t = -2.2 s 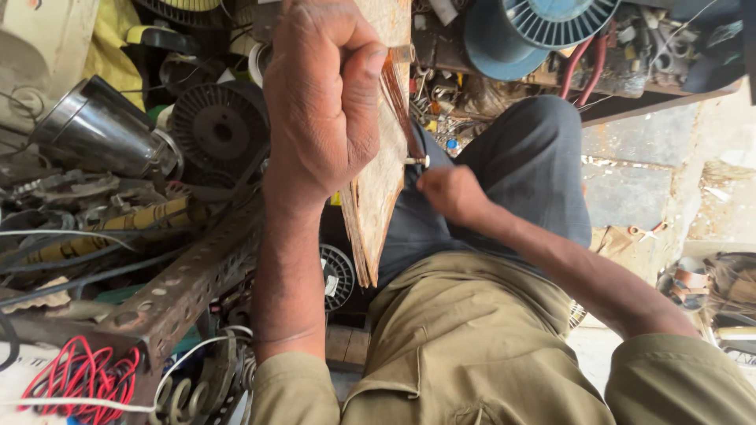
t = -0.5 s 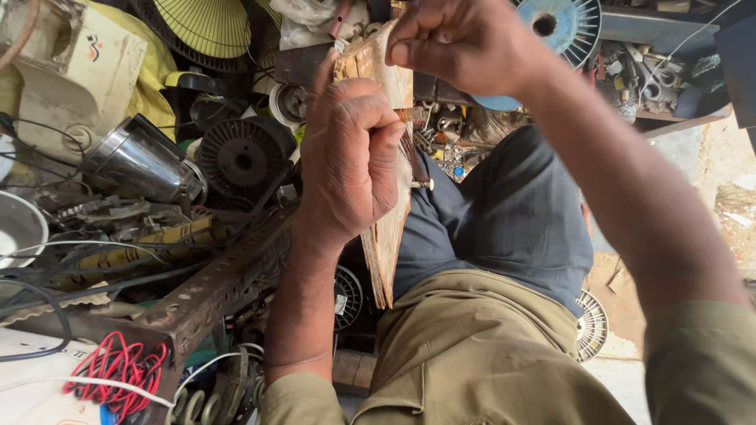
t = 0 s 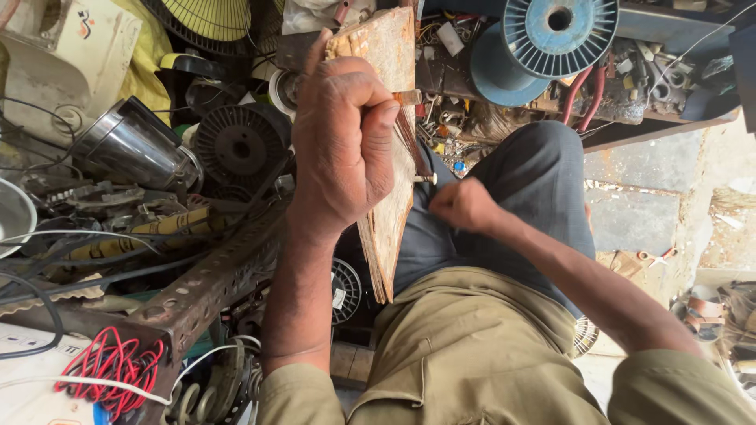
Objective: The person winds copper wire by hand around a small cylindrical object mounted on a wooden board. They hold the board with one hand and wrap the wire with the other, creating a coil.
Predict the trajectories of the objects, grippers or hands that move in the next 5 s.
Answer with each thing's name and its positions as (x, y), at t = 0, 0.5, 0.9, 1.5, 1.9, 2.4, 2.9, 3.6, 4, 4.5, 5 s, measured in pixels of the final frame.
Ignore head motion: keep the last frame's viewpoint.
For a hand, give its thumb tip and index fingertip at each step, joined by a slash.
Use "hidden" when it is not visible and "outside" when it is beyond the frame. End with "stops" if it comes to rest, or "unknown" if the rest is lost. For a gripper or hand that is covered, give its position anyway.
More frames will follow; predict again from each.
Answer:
wooden board with pegs: (398, 165) (406, 172) (401, 170) (400, 166) (405, 165) (398, 165) (410, 165) (396, 169) (410, 169) (406, 169) (417, 167)
copper wire coil: (406, 136) (405, 140) (412, 140) (407, 139) (411, 136) (410, 141) (418, 137) (397, 143) (411, 143) (412, 144) (421, 140)
left hand: (389, 104)/(381, 105) (400, 112)/(390, 112) (397, 99)/(391, 98) (392, 103)/(386, 106) (405, 110)/(398, 111) (390, 96)/(383, 100) (408, 110)/(403, 109) (382, 110)/(374, 108) (403, 108)/(396, 107) (406, 107)/(397, 105) (414, 104)/(410, 102)
right hand: (431, 206)/(430, 202) (408, 99)/(414, 104) (431, 228)/(425, 226) (428, 172)/(429, 174) (427, 188)/(428, 188) (434, 189)/(432, 185) (429, 96)/(416, 89) (418, 152)/(421, 148) (428, 228)/(420, 222) (426, 146)/(432, 142) (444, 123)/(439, 120)

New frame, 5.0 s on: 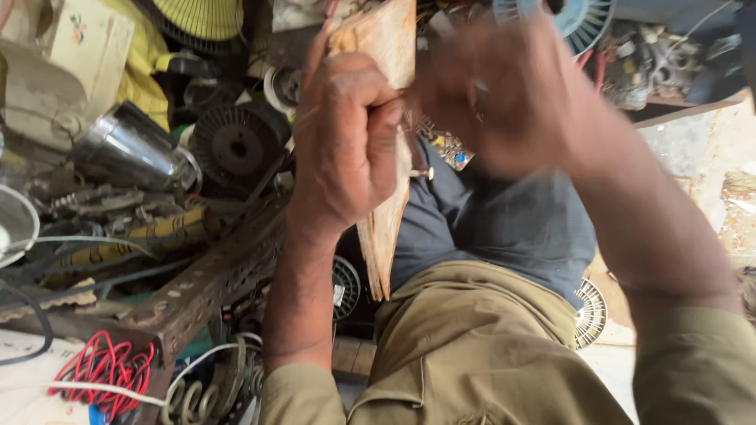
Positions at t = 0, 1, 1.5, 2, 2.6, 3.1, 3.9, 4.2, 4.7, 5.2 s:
wooden board with pegs: (400, 163) (394, 165) (393, 152) (389, 155) (389, 150) (379, 146) (388, 153) (384, 152) (386, 149) (397, 156)
copper wire coil: (410, 133) (390, 134) (372, 137) (375, 138) (375, 116) (359, 137) (412, 138) (376, 135) (371, 140) (378, 140)
left hand: (396, 98)/(390, 96) (368, 106)/(347, 98) (363, 107)/(341, 98) (364, 111)/(343, 100) (375, 106)/(354, 101) (345, 105)/(323, 93) (357, 99)/(336, 91) (361, 105)/(339, 96) (357, 102)/(335, 93) (374, 116)/(351, 107)
right hand: (433, 116)/(428, 113) (372, 63)/(379, 60) (410, 210)/(413, 208) (377, 93)/(389, 94) (388, 183)/(389, 178) (407, 173)/(412, 170) (368, 110)/(360, 105) (392, 87)/(391, 89) (406, 208)/(410, 205) (388, 95)/(400, 99)

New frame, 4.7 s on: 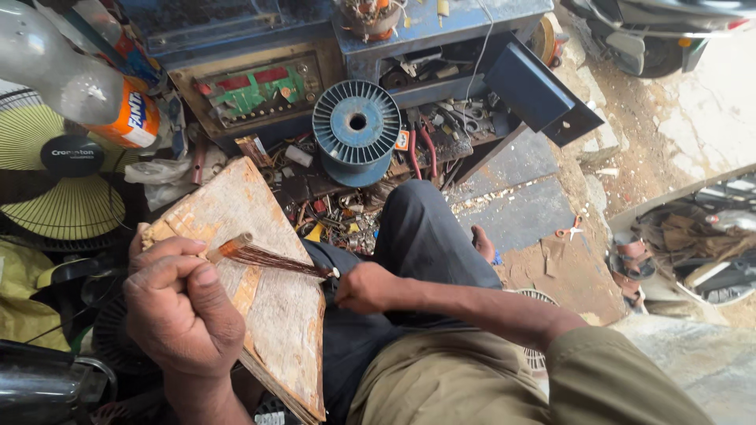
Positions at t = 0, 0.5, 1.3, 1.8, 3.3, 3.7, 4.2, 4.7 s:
wooden board with pegs: (254, 286) (265, 287) (248, 291) (249, 277) (273, 279) (261, 283) (282, 281) (267, 278)
copper wire coil: (276, 261) (279, 260) (286, 261) (254, 262) (288, 246) (296, 246) (295, 249) (299, 244)
left hand: (208, 262)/(187, 261) (227, 267)/(206, 267) (190, 268)/(173, 264) (188, 268)/(173, 266) (250, 246)/(243, 248) (235, 248)/(228, 248) (257, 248)/(248, 247) (237, 249)/(230, 246)
right hand: (334, 306)/(337, 301) (271, 220)/(285, 218) (196, 264)/(200, 262) (224, 219)/(238, 207) (337, 278)/(334, 280) (327, 254)/(332, 255) (278, 199)/(285, 198) (349, 305)/(351, 302)

